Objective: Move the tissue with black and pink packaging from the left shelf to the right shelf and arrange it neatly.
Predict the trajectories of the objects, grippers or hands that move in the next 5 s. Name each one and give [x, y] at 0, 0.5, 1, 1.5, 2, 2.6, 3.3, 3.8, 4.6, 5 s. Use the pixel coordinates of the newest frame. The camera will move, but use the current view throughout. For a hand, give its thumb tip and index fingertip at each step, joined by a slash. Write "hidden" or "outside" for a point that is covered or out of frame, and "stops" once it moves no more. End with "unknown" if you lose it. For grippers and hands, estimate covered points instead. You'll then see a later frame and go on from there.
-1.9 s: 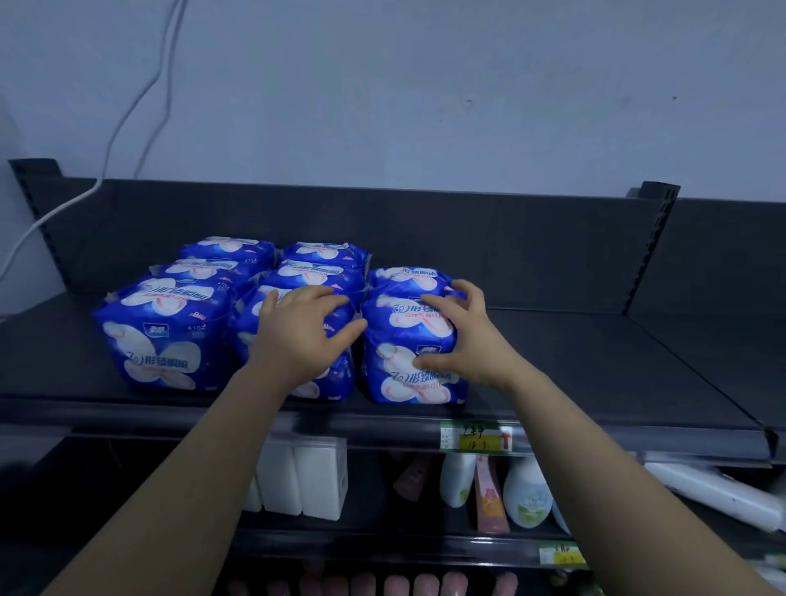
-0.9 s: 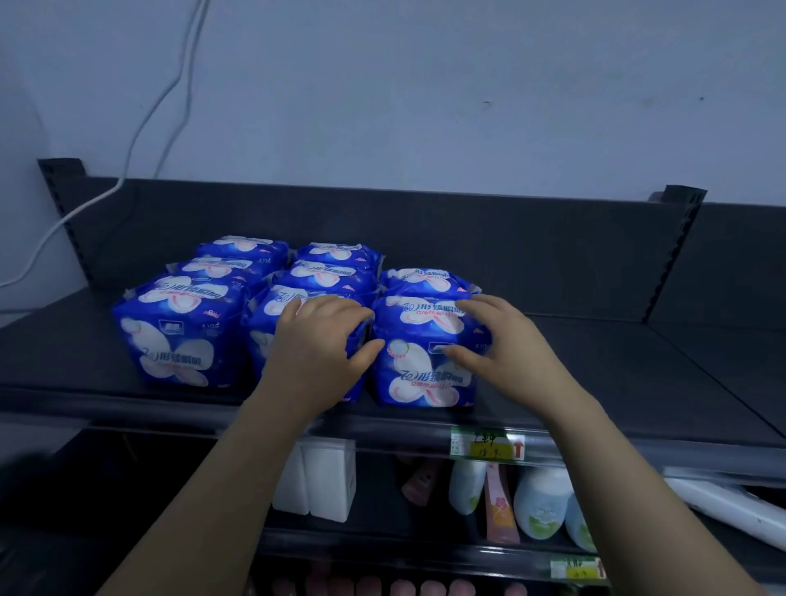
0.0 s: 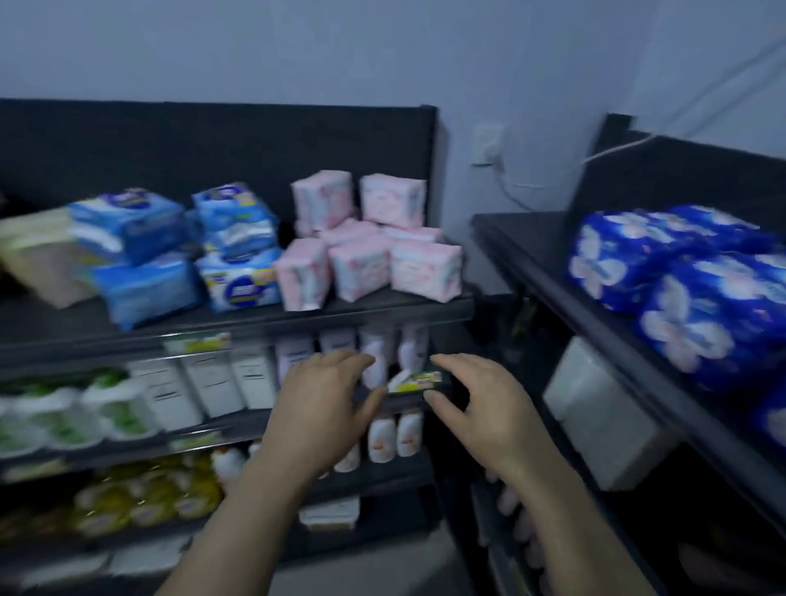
black and pink tissue pack: hidden outside outside outside outside outside outside outside [228, 439] outside
left hand: [383, 389]/[371, 379] outside outside outside outside outside outside outside [206, 382]/[224, 370] [583, 521]/[600, 523]
right hand: [424, 389]/[430, 362] [8, 408]/[23, 363] outside outside outside outside outside outside outside unknown

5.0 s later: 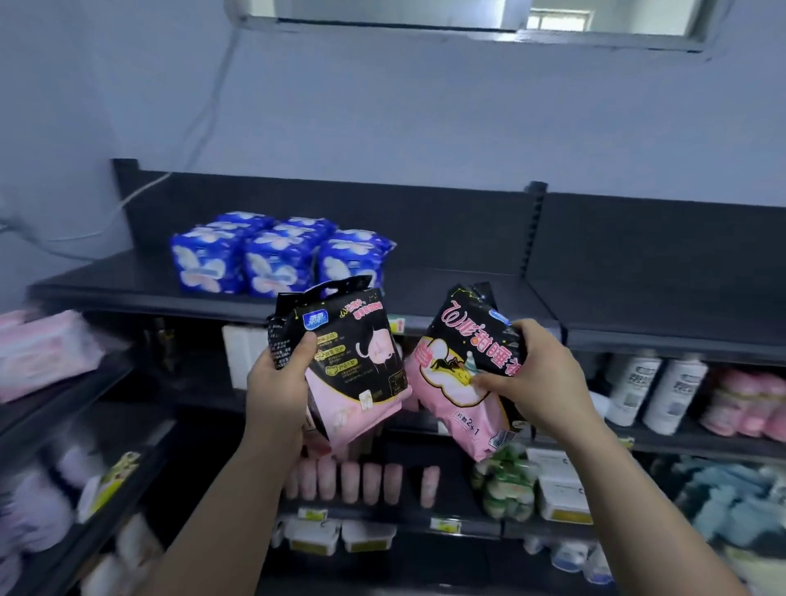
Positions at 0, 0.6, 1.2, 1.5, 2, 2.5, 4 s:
black and pink tissue pack: [345, 362] [421, 246] [425, 226] [445, 235] [437, 238] [436, 233] [434, 208]
black and pink tissue pack: [468, 371] [502, 261] [500, 245] [504, 243] [513, 244] [485, 246] [436, 243]
left hand: [312, 336]/[316, 335] [408, 231]/[408, 230] [436, 242]/[415, 233] [448, 238]/[438, 233] [427, 246]/[404, 243] [422, 241]/[411, 239] [430, 258]/[422, 253]
right hand: [471, 382]/[498, 338] [507, 270]/[525, 244] [505, 249]/[515, 229] [510, 247]/[517, 227] [520, 251]/[525, 226] [492, 254]/[494, 229] [461, 269]/[466, 247]

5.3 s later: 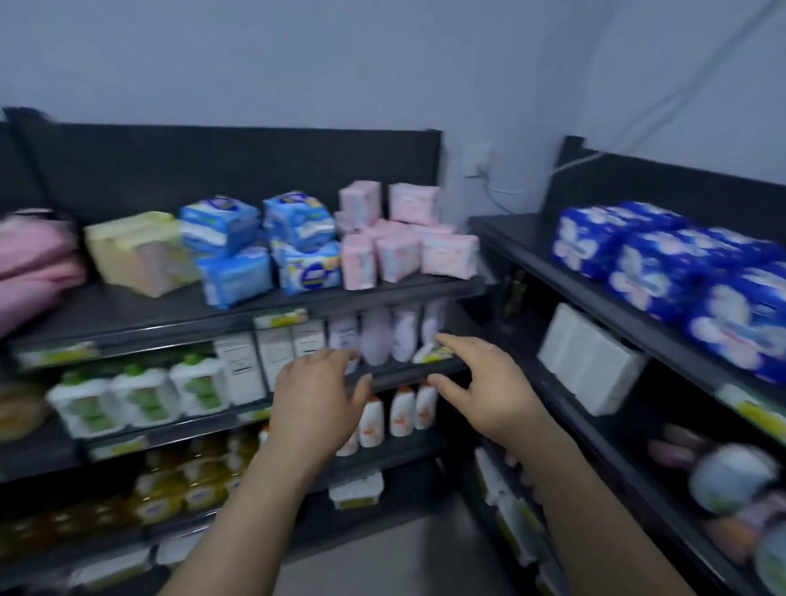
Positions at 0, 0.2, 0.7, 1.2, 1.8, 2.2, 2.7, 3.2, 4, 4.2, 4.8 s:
black and pink tissue pack: [25, 301] [25, 301] [25, 301] [25, 301] outside outside outside outside [47, 263] [136, 271] [420, 349]
black and pink tissue pack: [34, 243] [34, 243] [34, 243] [34, 243] [34, 243] [34, 243] [27, 247] [14, 238] [134, 237] [216, 255] [577, 407]
left hand: [368, 370]/[356, 347] [192, 365]/[184, 343] outside outside outside outside outside outside outside [76, 240]/[72, 219] [400, 316]/[390, 288]
right hand: [428, 373]/[432, 329] [265, 362]/[272, 316] outside outside outside/[3, 291] outside/[3, 240] [2, 229]/[57, 225] outside/[32, 211] [107, 245]/[161, 195] [194, 267]/[251, 216] [561, 420]/[682, 388]

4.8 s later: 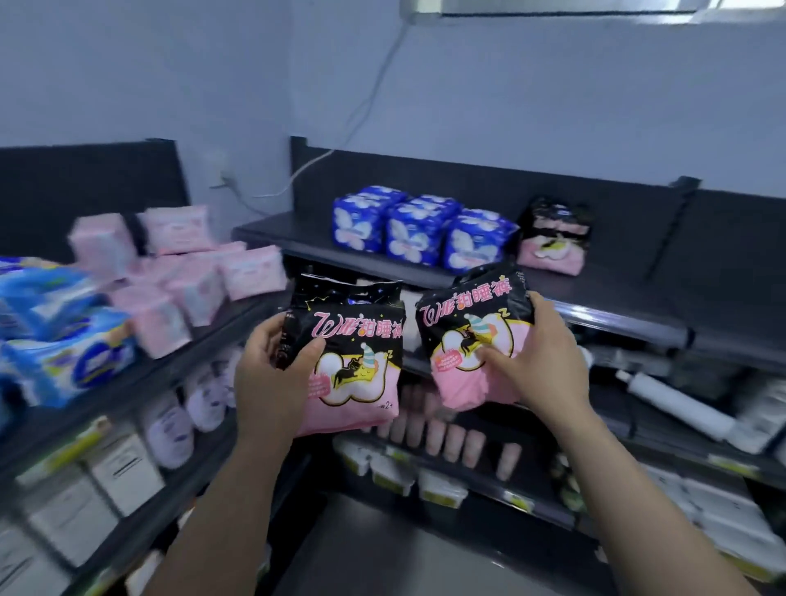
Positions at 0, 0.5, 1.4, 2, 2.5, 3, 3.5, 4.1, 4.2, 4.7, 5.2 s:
black and pink tissue pack: [346, 360] [481, 297] [553, 258] [545, 254] [565, 229] [565, 229] [565, 229] [565, 229] [565, 229] hidden hidden
black and pink tissue pack: [476, 335] [600, 302] [644, 250] [616, 249] [565, 252] [559, 256] stops
left hand: [320, 339]/[300, 317] [465, 276]/[450, 259] [539, 237]/[531, 223] [535, 236]/[529, 222] [538, 236]/[531, 219] [536, 240]/[528, 219] [545, 250]/[542, 228] [464, 306]/[453, 289] [446, 319]/[430, 310] [237, 467]/[195, 453] unknown
right hand: [475, 349]/[520, 293] [606, 309]/[656, 281] [648, 257]/[692, 240] [619, 260]/[655, 240] [566, 265]/[598, 248] [555, 268]/[588, 252] [578, 266]/[591, 248] [503, 297]/[501, 283] [479, 311]/[474, 297] [296, 411]/[278, 390] unknown

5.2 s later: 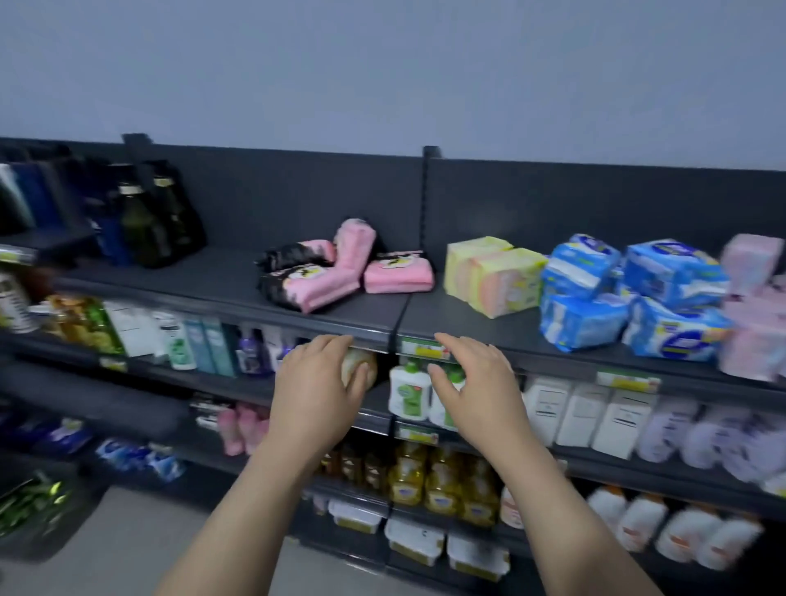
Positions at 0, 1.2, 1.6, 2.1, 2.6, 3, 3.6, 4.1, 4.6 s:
black and pink tissue pack: [298, 256] [298, 246] [296, 246] [273, 210] [265, 206] [323, 209] [575, 300] outside hidden
black and pink tissue pack: [354, 245] [354, 245] [354, 245] [348, 249] [351, 229] [413, 234] [763, 395] hidden hidden
left hand: [361, 366]/[346, 343] [272, 237]/[262, 264] [291, 246]/[281, 257] [272, 221]/[250, 205] [266, 218]/[245, 202] [322, 224]/[307, 200] [566, 324]/[561, 274] outside unknown
right hand: [431, 364]/[434, 335] [344, 230]/[345, 220] [352, 216]/[356, 205] [328, 228]/[355, 219] [343, 218]/[362, 188] [401, 229]/[432, 193] [731, 390]/outside unknown

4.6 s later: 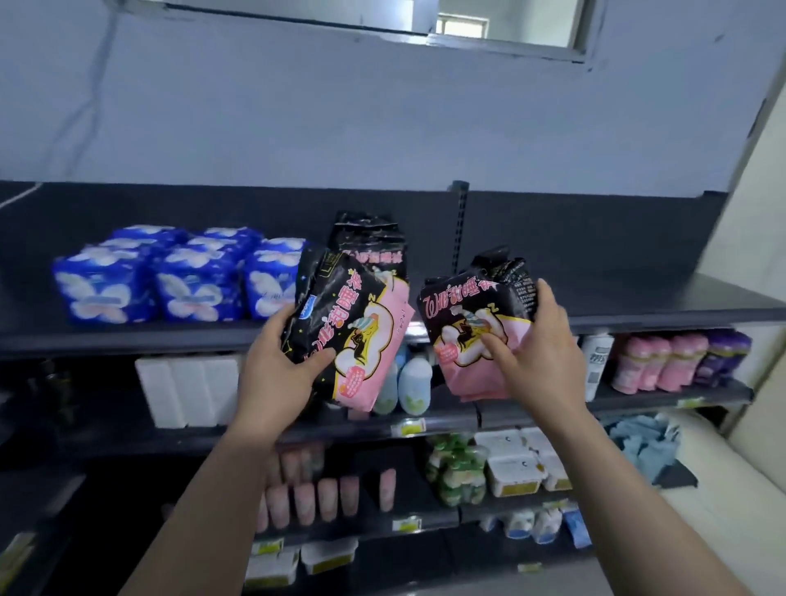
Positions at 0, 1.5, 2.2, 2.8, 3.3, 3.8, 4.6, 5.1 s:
black and pink tissue pack: [349, 329] [429, 235] [422, 239] [427, 215] [427, 215] [427, 215] hidden hidden
black and pink tissue pack: [479, 328] [483, 250] [462, 250] [432, 256] [435, 249] [435, 249] hidden hidden
left hand: [333, 352]/[303, 302] [419, 230]/[418, 215] [413, 215]/[407, 205] [408, 220]/[397, 220] [425, 225]/[413, 219] [387, 271]/[374, 265] [214, 526]/[181, 539] unknown
right hand: [484, 329]/[542, 278] [491, 250]/[502, 232] [471, 254]/[481, 234] [440, 259]/[451, 245] [447, 248]/[456, 227] [414, 278]/[421, 254] [254, 479]/[235, 440] unknown

